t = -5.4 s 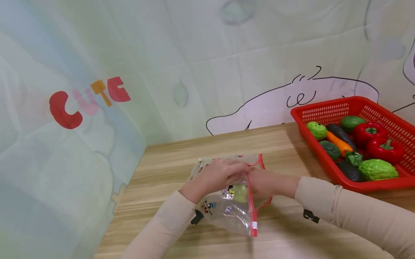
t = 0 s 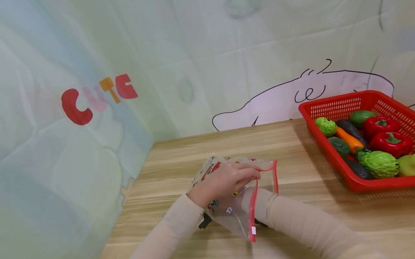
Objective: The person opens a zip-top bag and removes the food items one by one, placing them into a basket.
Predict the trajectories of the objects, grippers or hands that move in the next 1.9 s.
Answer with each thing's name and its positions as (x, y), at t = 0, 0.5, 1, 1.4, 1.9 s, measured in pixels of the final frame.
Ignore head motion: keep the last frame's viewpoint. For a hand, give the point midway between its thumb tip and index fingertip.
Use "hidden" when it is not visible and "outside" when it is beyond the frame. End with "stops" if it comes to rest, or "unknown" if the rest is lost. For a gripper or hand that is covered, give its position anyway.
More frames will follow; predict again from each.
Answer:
clear zip-top bag with red zipper: (232, 196) (232, 197) (231, 196) (230, 193) (222, 187)
pale yellow potato: hidden hidden (246, 200) (286, 180) (337, 133)
left hand: (248, 178) (247, 180) (244, 177) (241, 174) (235, 171)

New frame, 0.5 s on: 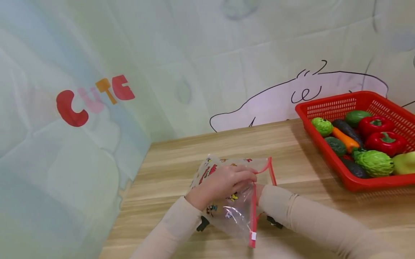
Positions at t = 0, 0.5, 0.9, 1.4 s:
clear zip-top bag with red zipper: (230, 198) (229, 196) (228, 193) (220, 188)
pale yellow potato: hidden (244, 201) (283, 180) (333, 133)
left hand: (244, 180) (242, 177) (239, 174) (233, 172)

